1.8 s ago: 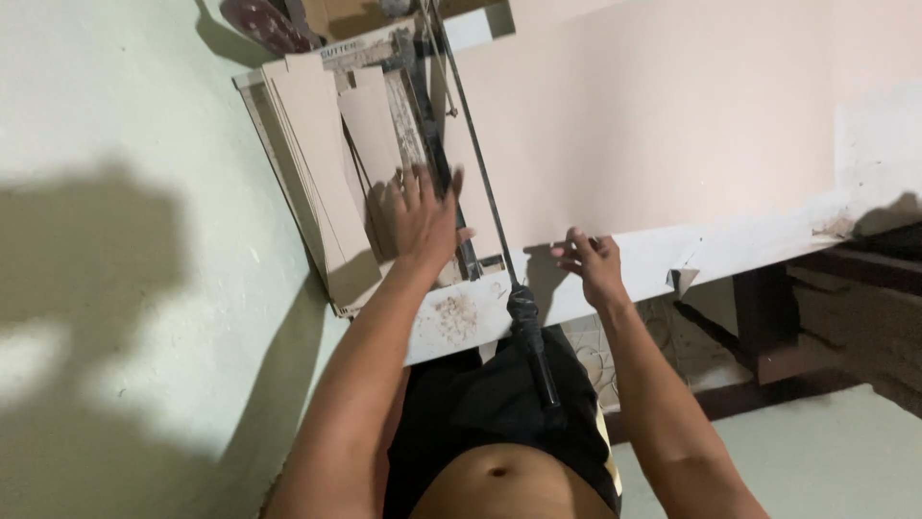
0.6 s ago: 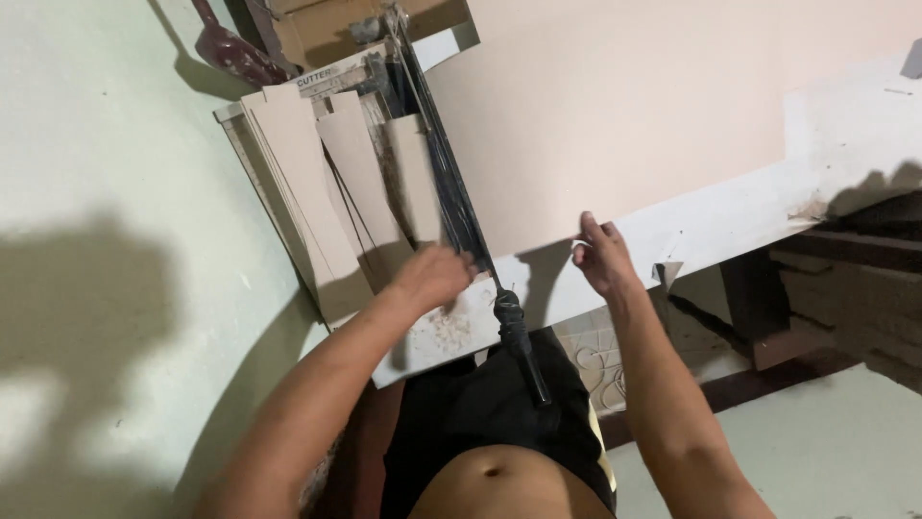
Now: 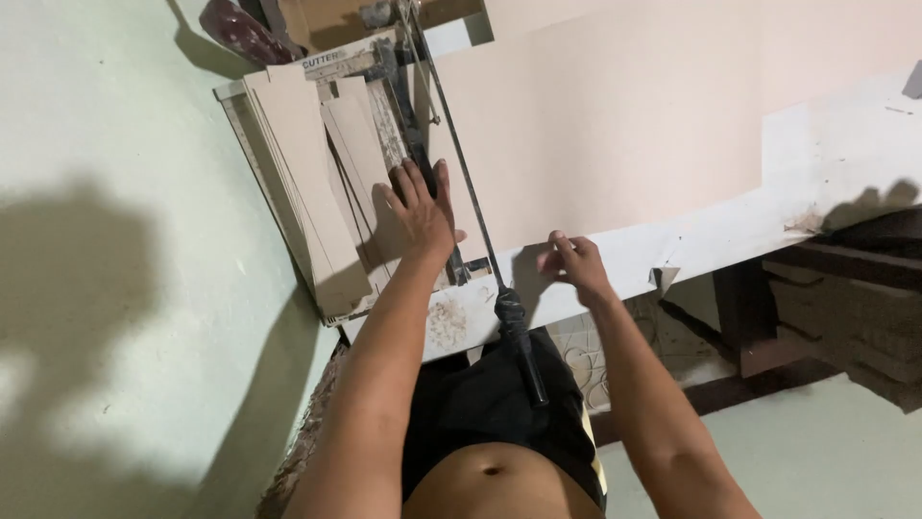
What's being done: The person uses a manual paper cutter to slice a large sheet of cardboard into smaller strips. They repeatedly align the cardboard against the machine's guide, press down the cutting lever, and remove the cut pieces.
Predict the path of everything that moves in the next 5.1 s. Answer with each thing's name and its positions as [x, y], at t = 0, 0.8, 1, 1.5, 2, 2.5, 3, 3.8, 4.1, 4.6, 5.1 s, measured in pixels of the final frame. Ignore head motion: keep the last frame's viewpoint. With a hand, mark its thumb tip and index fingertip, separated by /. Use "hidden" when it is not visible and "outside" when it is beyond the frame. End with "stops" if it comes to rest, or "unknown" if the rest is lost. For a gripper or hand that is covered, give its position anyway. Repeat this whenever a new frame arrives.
beige cardboard sheet: [594, 127] [606, 121] [606, 121] [586, 138] [580, 125] [580, 125] [588, 128] [768, 223] [685, 170] [659, 141] [595, 142]
narrow cardboard strip: hidden [443, 155] [439, 174] [359, 178] [359, 178] [359, 178] hidden hidden hidden hidden hidden
narrow cardboard strip: hidden hidden hidden hidden hidden [444, 155] [391, 198] [359, 170] stops
left hand: [467, 236]/[440, 165] [458, 235]/[466, 216] [472, 278]/[472, 283] [457, 237]/[442, 186] [459, 242]/[439, 172] [451, 250]/[465, 208] [434, 294]/[434, 298] [417, 228]/[403, 193] [428, 245]/[414, 201] [453, 338]/[444, 308] [454, 263]/[442, 227]
right hand: [552, 231]/[548, 246] [506, 348]/[538, 283] [569, 232]/[577, 238] [549, 239]/[547, 243] [484, 344]/[514, 282] [505, 345]/[534, 279] [490, 199]/[486, 189] outside/[910, 353] [835, 63]/[864, 8] [599, 226]/[595, 247] [533, 240]/[528, 252]

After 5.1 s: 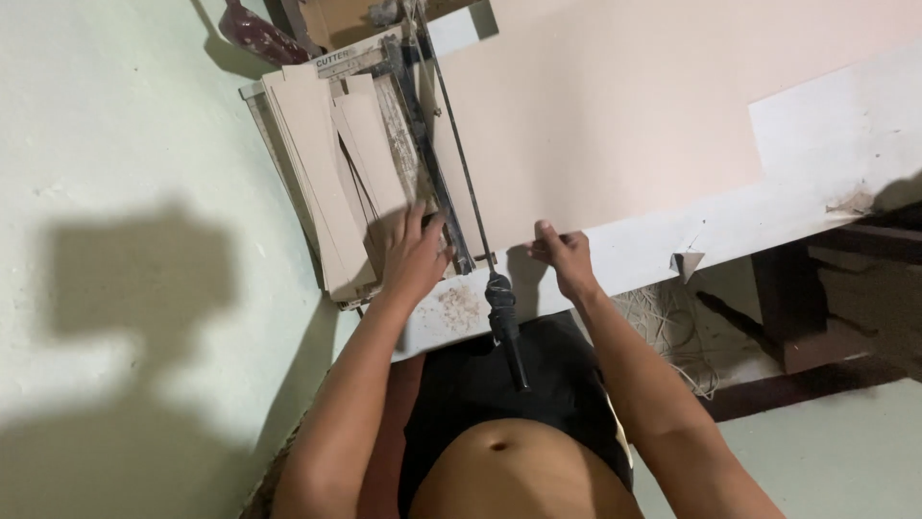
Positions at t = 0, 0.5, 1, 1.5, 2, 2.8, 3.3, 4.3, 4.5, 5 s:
beige cardboard sheet: [591, 123] [567, 97] [567, 97] [567, 97] [567, 97] [564, 112] [567, 110] [557, 132] [550, 119] [510, 103]
narrow cardboard strip: hidden hidden [443, 136] [451, 146] [372, 159] [367, 162] hidden hidden hidden hidden
left hand: [454, 247]/[443, 212] [456, 222]/[440, 156] [463, 222]/[442, 155] [476, 228]/[481, 225] [411, 258]/[417, 254] [461, 214]/[444, 161] [461, 216]/[438, 147] [423, 232]/[432, 216] [464, 216]/[450, 157] [464, 223]/[444, 156]
right hand: [540, 225]/[537, 239] [530, 233]/[536, 242] [503, 305]/[510, 261] [507, 316]/[534, 262] [586, 202]/[595, 216] [551, 212]/[554, 213] [483, 325]/[505, 264] [551, 226]/[549, 238] [543, 215]/[542, 228] [503, 315]/[515, 267]

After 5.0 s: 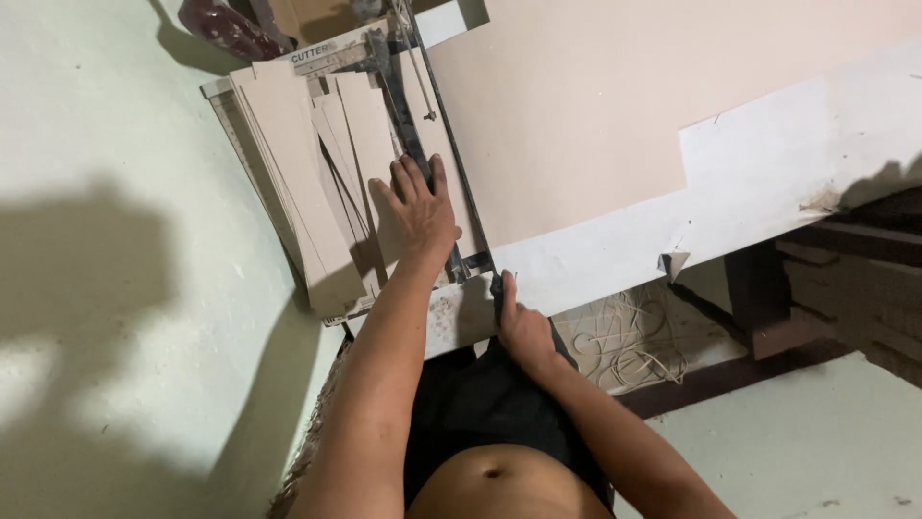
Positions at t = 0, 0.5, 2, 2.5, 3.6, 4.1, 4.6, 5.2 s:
paper cutter blade lever with black handle: [480, 223] [486, 245] [486, 245] [486, 245] [486, 245] [483, 239] [489, 244] [489, 244]
beige cardboard sheet: [559, 118] [559, 118] [559, 118] [559, 118] [559, 118] [559, 118] [547, 132] [511, 135]
narrow cardboard strip: [434, 141] [436, 157] [349, 159] [349, 159] hidden hidden hidden hidden
narrow cardboard strip: hidden hidden hidden [438, 140] [351, 164] [351, 164] hidden hidden
narrow cardboard strip: hidden hidden hidden hidden hidden [434, 143] [377, 183] [354, 168]
left hand: [459, 232]/[436, 162] [485, 234]/[471, 254] [460, 230]/[431, 156] [464, 223]/[457, 177] [458, 227]/[432, 160] [460, 230]/[448, 164] [422, 276]/[431, 276] [467, 227]/[435, 162]
right hand: [503, 327]/[513, 276] [538, 289]/[539, 270] [509, 289]/[523, 252] [493, 343]/[521, 282] [523, 263]/[528, 254] [496, 345]/[514, 281] [569, 207]/[566, 218] [530, 230]/[528, 244]

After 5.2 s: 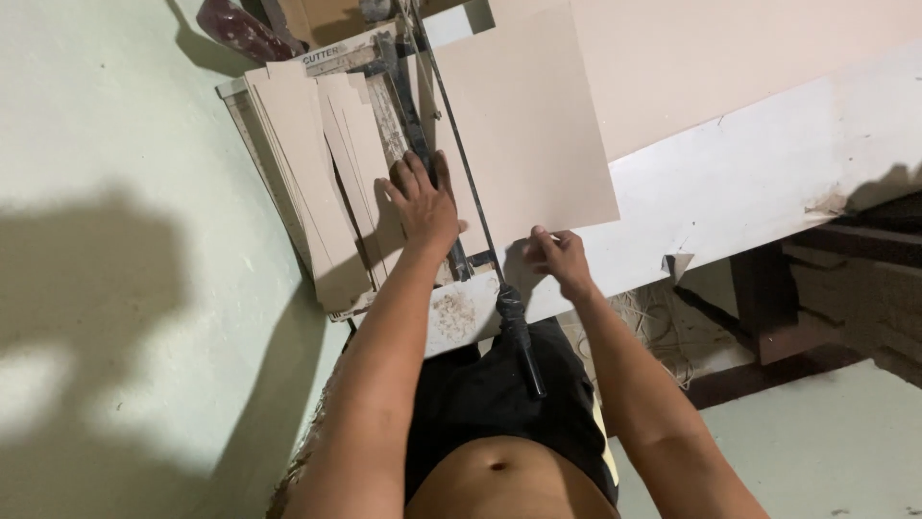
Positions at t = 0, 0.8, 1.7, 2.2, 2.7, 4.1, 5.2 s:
paper cutter blade lever with black handle: [490, 242] [490, 242] [490, 242] [484, 223] [494, 242] [488, 226] [494, 246]
beige cardboard sheet: [513, 133] [529, 123] [497, 132] [503, 130] [503, 130] [503, 130] [475, 148]
narrow cardboard strip: hidden [448, 146] [355, 158] [355, 158] hidden hidden hidden
narrow cardboard strip: hidden hidden hidden [441, 143] [438, 167] [366, 156] hidden
narrow cardboard strip: hidden hidden hidden hidden hidden [442, 140] [367, 163]
left hand: [469, 224]/[438, 160] [470, 218]/[476, 191] [467, 229]/[440, 161] [463, 230]/[440, 160] [475, 266]/[472, 277] [462, 227]/[442, 156] [469, 226]/[440, 166]
right hand: [532, 227]/[530, 241] [504, 328]/[526, 280] [527, 227]/[525, 244] [502, 318]/[510, 269] [556, 228]/[586, 197] [503, 321]/[514, 268] [531, 224]/[531, 188]

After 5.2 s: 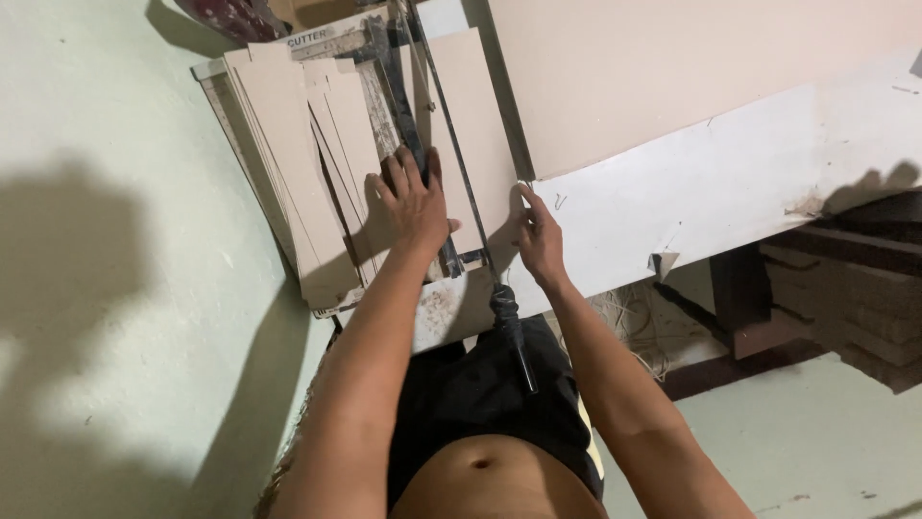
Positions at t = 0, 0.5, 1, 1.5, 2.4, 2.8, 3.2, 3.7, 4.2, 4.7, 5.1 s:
beige cardboard sheet: [468, 141] [481, 140] [481, 140] [477, 138] [454, 144] [468, 141] [468, 141] [465, 139] [467, 155] [444, 149] [446, 147]
narrow cardboard strip: hidden [432, 135] [439, 152] [362, 160] [355, 154] [355, 154] [355, 154] hidden hidden hidden hidden
narrow cardboard strip: hidden hidden hidden hidden hidden [432, 138] [442, 141] [383, 203] [366, 190] [357, 173] [357, 173]
left hand: [460, 222]/[432, 159] [456, 224]/[432, 155] [465, 253]/[470, 244] [410, 259]/[418, 236] [453, 219]/[428, 150] [453, 219]/[432, 147] [460, 206]/[463, 179] [417, 291]/[415, 297] [403, 250]/[412, 242] [456, 217]/[431, 162] [449, 217]/[427, 161]
right hand: [522, 221]/[523, 185] [489, 329]/[501, 275] [514, 288]/[519, 266] [509, 216]/[525, 206] [504, 224]/[499, 195] [489, 315]/[501, 271] [487, 326]/[513, 275] [482, 215]/[508, 197] [489, 224]/[490, 197] [484, 213]/[466, 206] [476, 348]/[506, 288]

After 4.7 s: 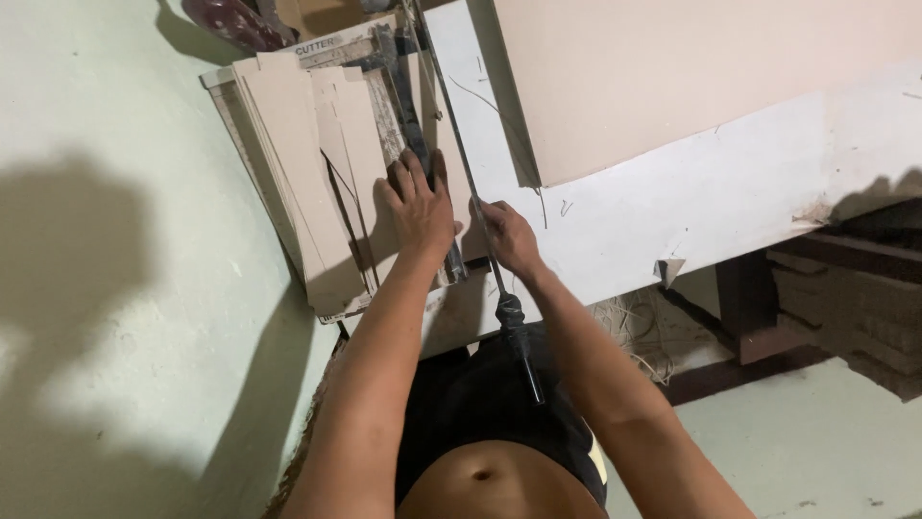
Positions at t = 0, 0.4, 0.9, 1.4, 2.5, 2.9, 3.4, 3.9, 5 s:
beige cardboard sheet: [449, 156] [451, 154] [447, 161] [455, 170] [323, 187] [369, 174] [356, 157] [358, 153] [356, 167]
beige cardboard sheet: [720, 46] [720, 46] [720, 46] [720, 46] [720, 46] [720, 46] [719, 65] [717, 71] [728, 165]
left hand: [461, 224]/[436, 169] [454, 223]/[432, 168] [454, 222]/[431, 152] [465, 246]/[473, 225] [304, 178]/[292, 166] [403, 203]/[366, 159] [403, 213]/[359, 177] [400, 219]/[350, 176] [439, 277]/[412, 236]
right hand: [489, 220]/[470, 212] [482, 358]/[512, 297] [497, 318]/[511, 277] [513, 373]/[524, 302] [613, 335]/[622, 286] [612, 280]/[617, 253] [654, 136]/[662, 153] [674, 112]/[680, 140] [654, 275]/[655, 296]

